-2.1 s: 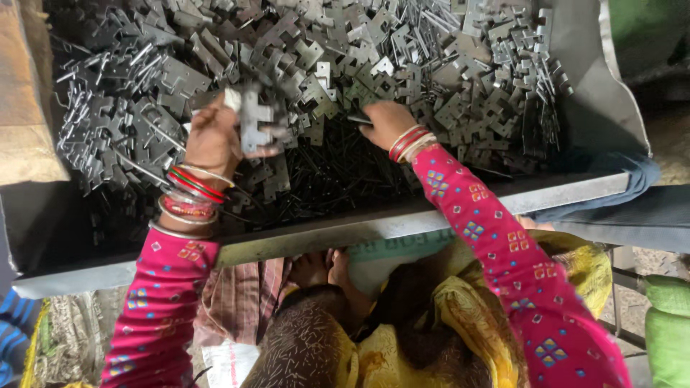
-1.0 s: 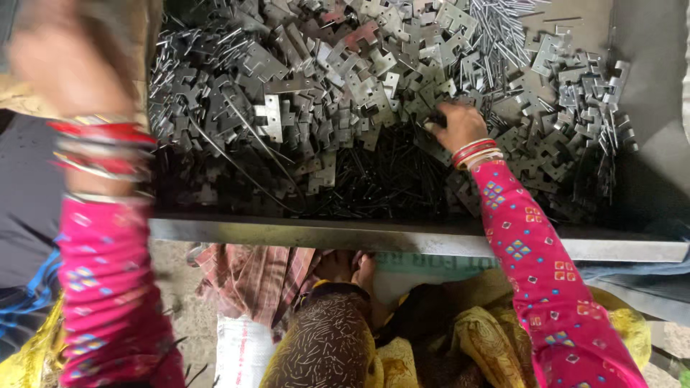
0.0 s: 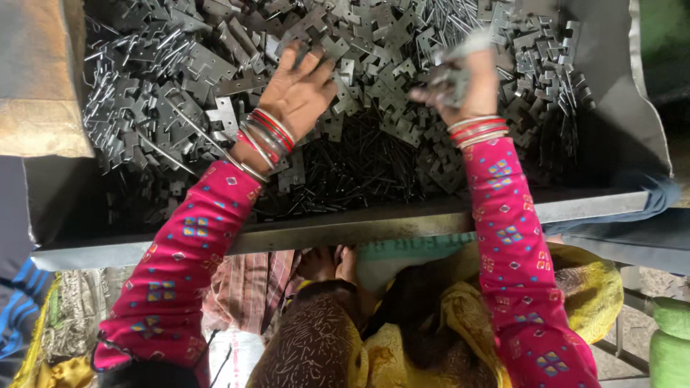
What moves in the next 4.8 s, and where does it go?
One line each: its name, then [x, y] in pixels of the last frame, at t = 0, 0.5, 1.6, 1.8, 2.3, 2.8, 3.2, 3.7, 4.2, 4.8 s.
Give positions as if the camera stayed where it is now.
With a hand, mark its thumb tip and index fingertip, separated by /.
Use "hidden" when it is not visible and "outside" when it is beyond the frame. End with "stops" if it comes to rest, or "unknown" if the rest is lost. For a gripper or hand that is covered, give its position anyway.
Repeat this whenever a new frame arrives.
stack of metal hinge plates: [451, 78] [294, 115] [313, 121] [309, 124] [319, 111] [325, 111] [135, 25] hidden hidden hidden
left hand: [311, 97]/[331, 66] [276, 87]/[296, 87] [307, 115]/[310, 115] [304, 107]/[307, 102] [310, 127]/[313, 114] [315, 129]/[316, 110] [135, 85]/[132, 61] unknown
right hand: [475, 41]/[442, 61] [379, 122]/[386, 118] [377, 98]/[375, 95] [404, 69]/[395, 73] [356, 107]/[365, 97] [426, 52]/[430, 46] [378, 124]/[394, 116] [382, 120]/[398, 109] [414, 68]/[423, 69] [399, 71]/[392, 80]

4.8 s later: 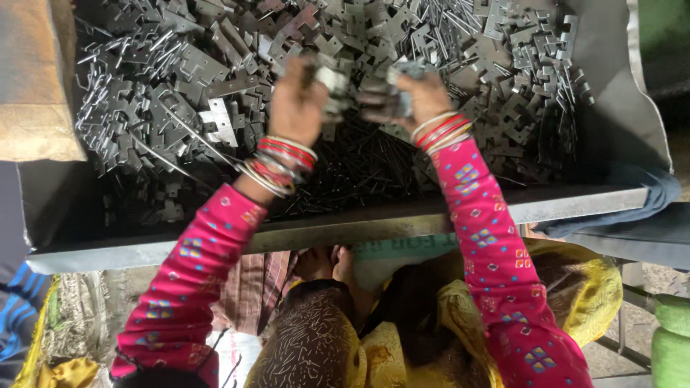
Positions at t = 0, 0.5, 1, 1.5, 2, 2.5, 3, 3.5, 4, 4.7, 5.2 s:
stack of metal hinge plates: [332, 92] [345, 112] hidden hidden hidden hidden hidden hidden hidden hidden hidden
stack of metal hinge plates: hidden hidden hidden hidden hidden [283, 98] [340, 108] hidden hidden hidden hidden
stack of metal hinge plates: hidden hidden hidden hidden hidden hidden hidden hidden hidden [483, 41] [332, 120]
left hand: [326, 86]/[325, 68] [334, 130]/[341, 104] [9, 81]/outside [242, 84]/[243, 61] [275, 67]/[262, 26] [271, 79]/[282, 76] [330, 118]/[321, 92] [67, 17]/outside unknown
right hand: [394, 68]/[388, 77] [389, 130]/[395, 101] [390, 107]/[399, 95] [403, 88]/[396, 72] [386, 98]/[385, 90] [381, 130]/[389, 117] [376, 91]/[364, 93] [387, 134]/[389, 108] [395, 113]/[404, 97] [490, 54]/[486, 38] [396, 129]/[400, 120]

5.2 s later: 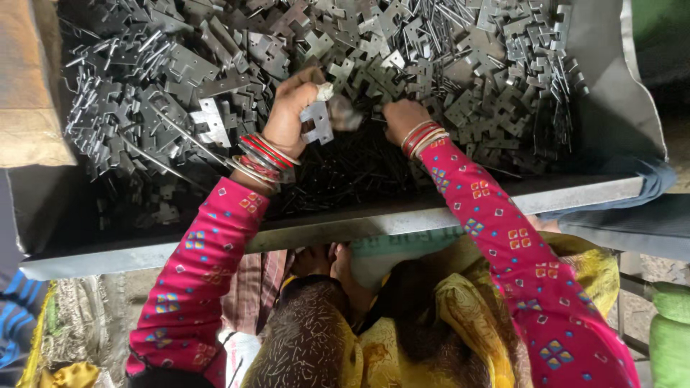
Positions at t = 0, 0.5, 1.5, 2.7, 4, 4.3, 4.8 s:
stack of metal hinge plates: [320, 119] [318, 101] hidden hidden hidden hidden hidden
stack of metal hinge plates: hidden hidden hidden hidden [403, 46] [384, 48] [458, 45]
left hand: [325, 88]/[323, 96] [316, 90]/[319, 78] outside [308, 101]/[303, 82] outside [8, 86]/outside [330, 76]/[347, 47]
right hand: [388, 126]/[391, 117] [447, 44]/[440, 47] [377, 88]/[387, 69] [363, 102]/[371, 91] [407, 42]/[407, 39] [392, 47]/[392, 36] [482, 17]/[465, 19]

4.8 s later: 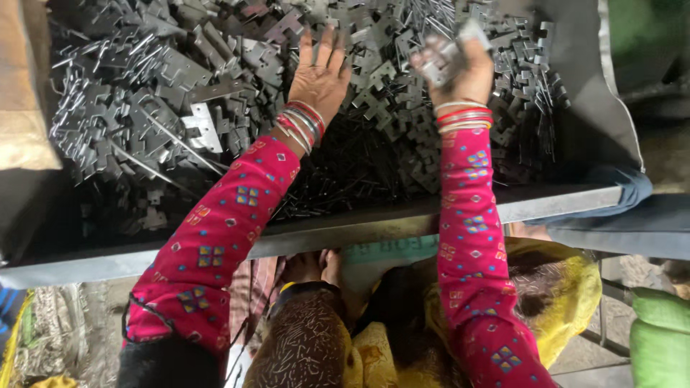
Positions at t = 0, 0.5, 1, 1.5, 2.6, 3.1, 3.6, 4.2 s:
stack of metal hinge plates: [451, 56] [297, 77] [316, 109] [307, 84] [312, 93] [146, 53] hidden hidden
left hand: [326, 82]/[343, 54] [288, 87]/[292, 62] [307, 96]/[316, 102] [300, 92]/[300, 71] [308, 98]/[306, 78] [136, 108]/[133, 91] [53, 74]/[25, 68] [323, 138]/[317, 121]
right hand: [473, 30]/[457, 31] [367, 116]/[361, 105] [370, 115]/[357, 97] [358, 110]/[355, 89] [375, 78]/[371, 73] [385, 69]/[405, 57] [376, 110]/[380, 100] [418, 49]/[417, 46]

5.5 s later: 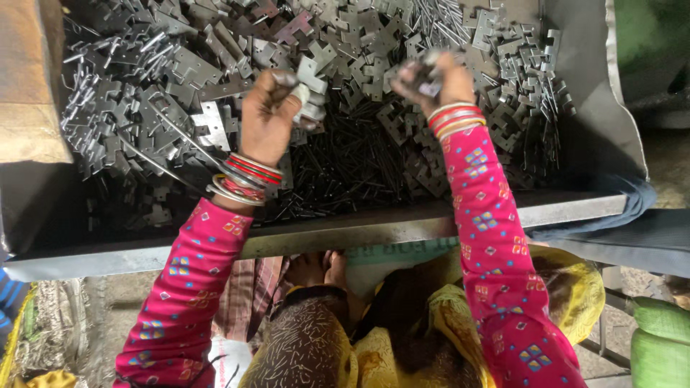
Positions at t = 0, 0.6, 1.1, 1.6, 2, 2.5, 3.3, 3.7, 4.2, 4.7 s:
stack of metal hinge plates: [307, 95] [94, 35] hidden hidden hidden hidden hidden hidden hidden hidden
stack of metal hinge plates: hidden hidden hidden [302, 160] [277, 137] [246, 115] hidden hidden hidden hidden
stack of metal hinge plates: hidden hidden hidden hidden hidden hidden hidden hidden [352, 118] [306, 141]
left hand: [301, 90]/[300, 81] [91, 82]/[81, 78] [165, 93]/[152, 69] [291, 170]/[290, 152] [274, 131]/[271, 129] [235, 107]/[246, 104] outside [39, 98]/[4, 71] [339, 129]/[328, 117] [313, 113]/[317, 121]
right hand: [431, 51]/[428, 56] [372, 109]/[390, 100] [381, 121]/[394, 114] [460, 41]/[463, 18] [365, 111]/[367, 98] [430, 52]/[416, 54] [380, 86]/[400, 75] [377, 81]/[398, 57] [376, 99]/[372, 90] [477, 30]/[448, 39]

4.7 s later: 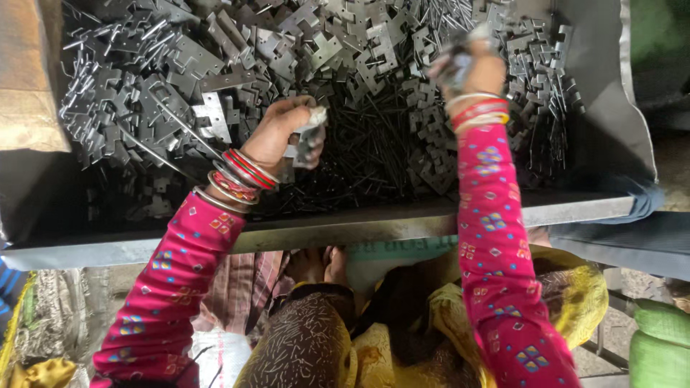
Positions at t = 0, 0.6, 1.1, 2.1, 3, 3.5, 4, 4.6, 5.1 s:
stack of metal hinge plates: [307, 138] [301, 105] [230, 72] hidden hidden hidden hidden hidden hidden
stack of metal hinge plates: hidden hidden hidden [496, 34] [293, 121] [301, 107] [66, 33] hidden hidden
stack of metal hinge plates: hidden hidden hidden hidden hidden hidden hidden [451, 58] [471, 49]
left hand: [316, 110]/[319, 118] [293, 89]/[294, 80] [215, 107]/[218, 103] [307, 134]/[306, 121] [285, 116]/[295, 116] [306, 123]/[299, 101] [43, 81]/[36, 68] [67, 74]/[46, 47] [291, 126]/[292, 114]
right hand: [487, 27]/[457, 36] [422, 50]/[415, 50] [350, 88]/[357, 75] [500, 26]/[511, 16] [360, 83]/[369, 75] [350, 91]/[344, 90] [399, 77]/[413, 61] [440, 56]/[437, 49] [468, 42]/[464, 35]

